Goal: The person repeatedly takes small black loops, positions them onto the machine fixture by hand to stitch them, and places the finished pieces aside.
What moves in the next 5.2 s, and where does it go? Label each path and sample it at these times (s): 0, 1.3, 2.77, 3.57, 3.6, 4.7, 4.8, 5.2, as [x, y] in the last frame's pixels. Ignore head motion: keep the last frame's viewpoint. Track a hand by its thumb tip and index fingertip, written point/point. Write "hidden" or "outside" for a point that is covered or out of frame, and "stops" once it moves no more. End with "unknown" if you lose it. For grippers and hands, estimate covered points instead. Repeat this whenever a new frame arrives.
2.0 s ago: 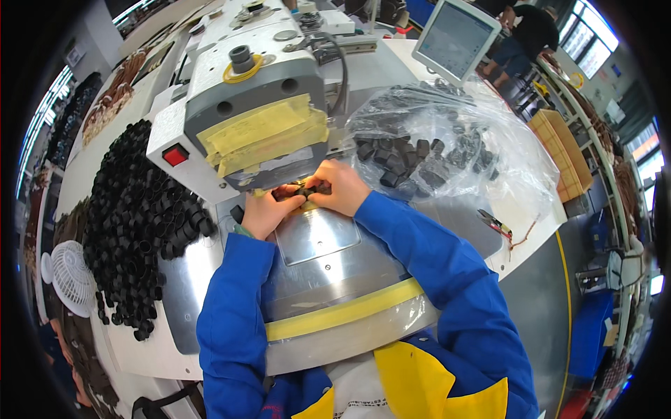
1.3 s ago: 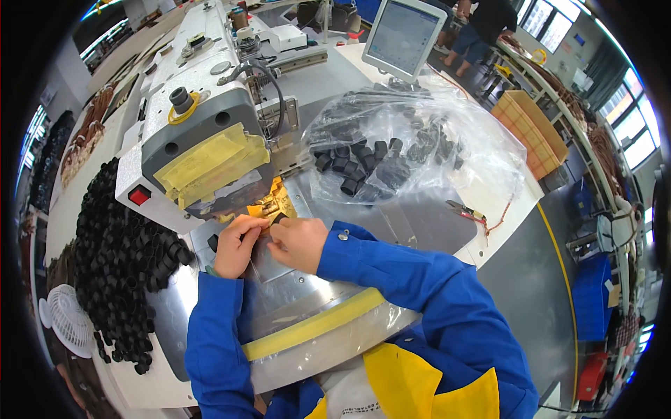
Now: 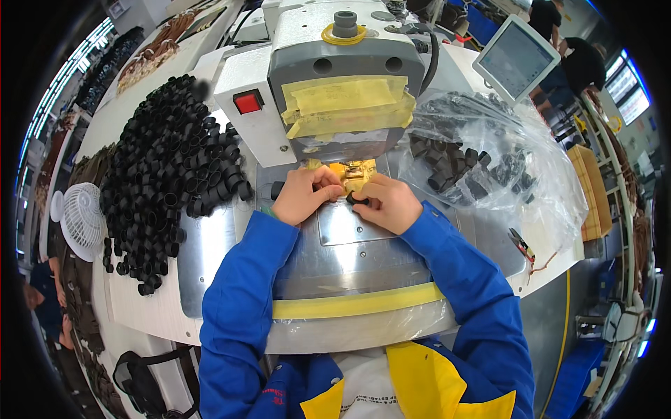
small black loop: [358, 199] [350, 171] [347, 171] [333, 207] [332, 205] [280, 182] stops
small black loop: hidden hidden hidden hidden hidden [359, 214] [359, 210] [357, 180]
left hand: [340, 194]/[341, 185] [345, 177]/[340, 174] [343, 176]/[337, 174] [323, 206]/[321, 195] [319, 206]/[318, 195] [354, 221]/[363, 201] [354, 221]/[360, 199] [337, 193]/[342, 179]
right hand: [359, 209]/[362, 199] [362, 176]/[366, 171] [357, 176]/[363, 168] [349, 210]/[352, 199] [352, 208]/[354, 198] [356, 207]/[351, 211] [356, 201]/[351, 205] [366, 188]/[369, 177]

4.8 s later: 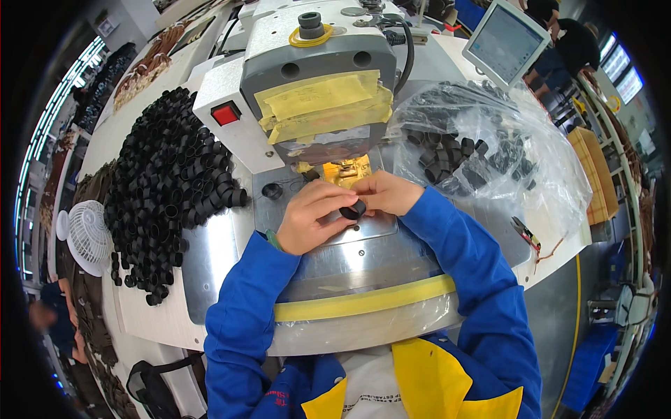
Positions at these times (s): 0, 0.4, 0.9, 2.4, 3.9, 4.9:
small black loop: [353, 209] [351, 179] [346, 178] [346, 169] [350, 201] [344, 171]
small black loop: [273, 192] [273, 192] [245, 195] stops
left hand: [349, 221]/[353, 199] [332, 194]/[336, 180] [335, 187]/[327, 174] [343, 174]/[334, 171] [338, 195]/[336, 187] [341, 177]/[334, 171]
right hand: [351, 200]/[346, 204] [360, 187]/[363, 175] [358, 186]/[353, 179] [354, 175]/[360, 168] [353, 211]/[359, 202] [354, 175]/[360, 170]

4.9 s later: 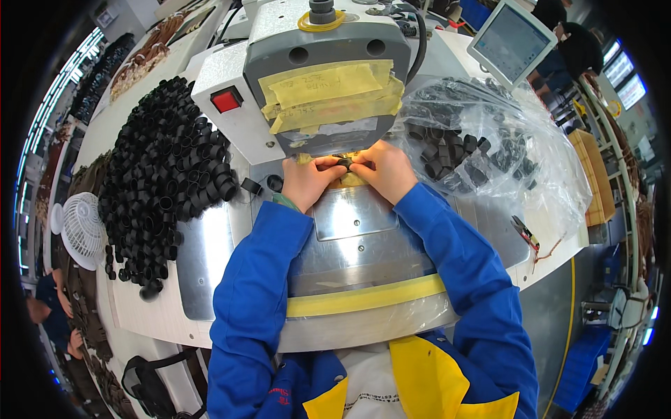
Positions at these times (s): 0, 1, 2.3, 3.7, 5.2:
small black loop: [345, 163] [345, 162] [329, 195] hidden [280, 168]
small black loop: hidden hidden hidden [352, 176] [347, 162]
left hand: [342, 169]/[335, 164] [341, 169]/[332, 165] [317, 203]/[315, 187] [331, 190]/[341, 180] [342, 169]/[336, 163]
right hand: [356, 168]/[361, 163] [356, 168]/[361, 161] [349, 203]/[352, 192] [359, 184]/[363, 172] [356, 169]/[363, 160]

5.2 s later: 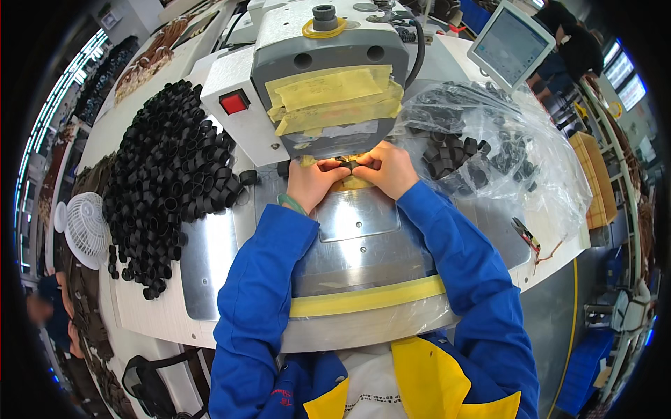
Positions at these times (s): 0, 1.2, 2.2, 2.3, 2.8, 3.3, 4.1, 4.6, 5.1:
small black loop: [349, 166] [352, 165] [349, 185] [351, 172] stops
left hand: [344, 172]/[338, 167] [345, 171]/[336, 168] [342, 186]/[340, 180] [344, 180]/[338, 175] [344, 173]/[338, 168] [344, 173]/[339, 167] [344, 171]/[336, 168] [342, 171]/[335, 168] [344, 178]/[334, 172]
right hand: [358, 172]/[364, 164] [359, 172]/[364, 163] [356, 196]/[361, 187] [357, 183]/[359, 175] [360, 171]/[365, 163] [359, 172]/[364, 164] [359, 171]/[364, 164] [355, 173]/[360, 164] [360, 174]/[367, 165]

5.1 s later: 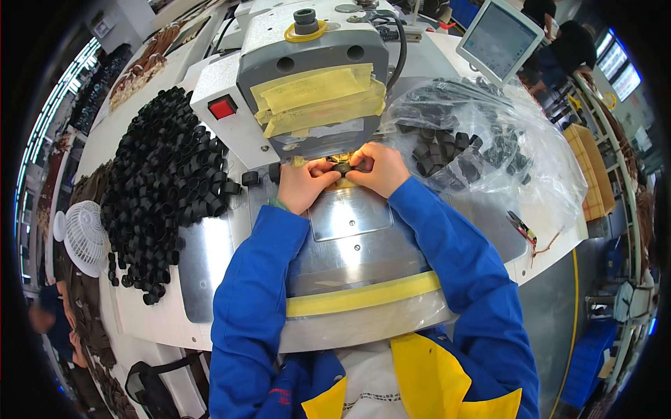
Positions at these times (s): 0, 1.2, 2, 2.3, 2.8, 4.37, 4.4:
small black loop: [342, 169] hidden [308, 188] [305, 180] hidden hidden hidden
small black loop: hidden [338, 188] [346, 177] [344, 178] [341, 166] stops
left hand: [336, 178]/[327, 173] [337, 207]/[338, 176] [318, 187]/[329, 182] [326, 189]/[322, 182] [338, 171]/[331, 167] stops
right hand: [352, 173]/[359, 164] [346, 189]/[345, 192] [356, 184]/[354, 170] [357, 185]/[347, 176] [350, 172]/[352, 164] stops

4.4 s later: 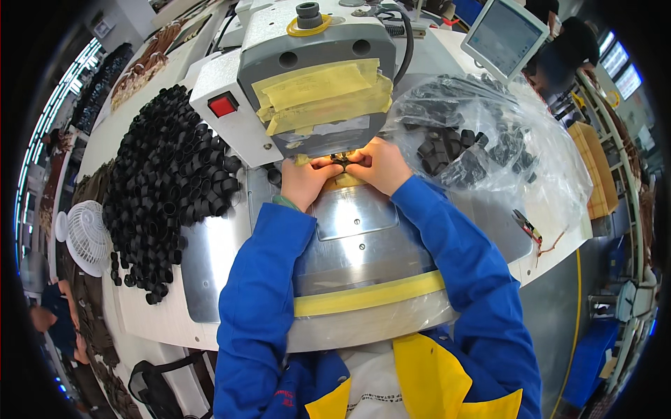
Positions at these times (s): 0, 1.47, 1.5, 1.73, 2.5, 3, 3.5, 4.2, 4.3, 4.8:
small black loop: [342, 162] [347, 164] [346, 164] [346, 163] [346, 163] [347, 161] [348, 161] [346, 172] [342, 187] [306, 173]
left hand: [340, 168]/[331, 166] [346, 175]/[333, 170] [345, 173]/[332, 170] [342, 170]/[333, 164] [342, 168]/[334, 165] [340, 168]/[331, 163] [340, 167]/[332, 164] [339, 177]/[331, 172] [332, 191]/[326, 182] [283, 184]/[285, 172]
right hand: [352, 169]/[359, 161] [358, 174]/[358, 168] [358, 173]/[358, 167] [357, 167]/[360, 161] [356, 167]/[362, 161] [355, 167]/[361, 159] [353, 168]/[359, 159] [355, 178]/[363, 168] [348, 194]/[355, 182] [442, 135]/[432, 133]

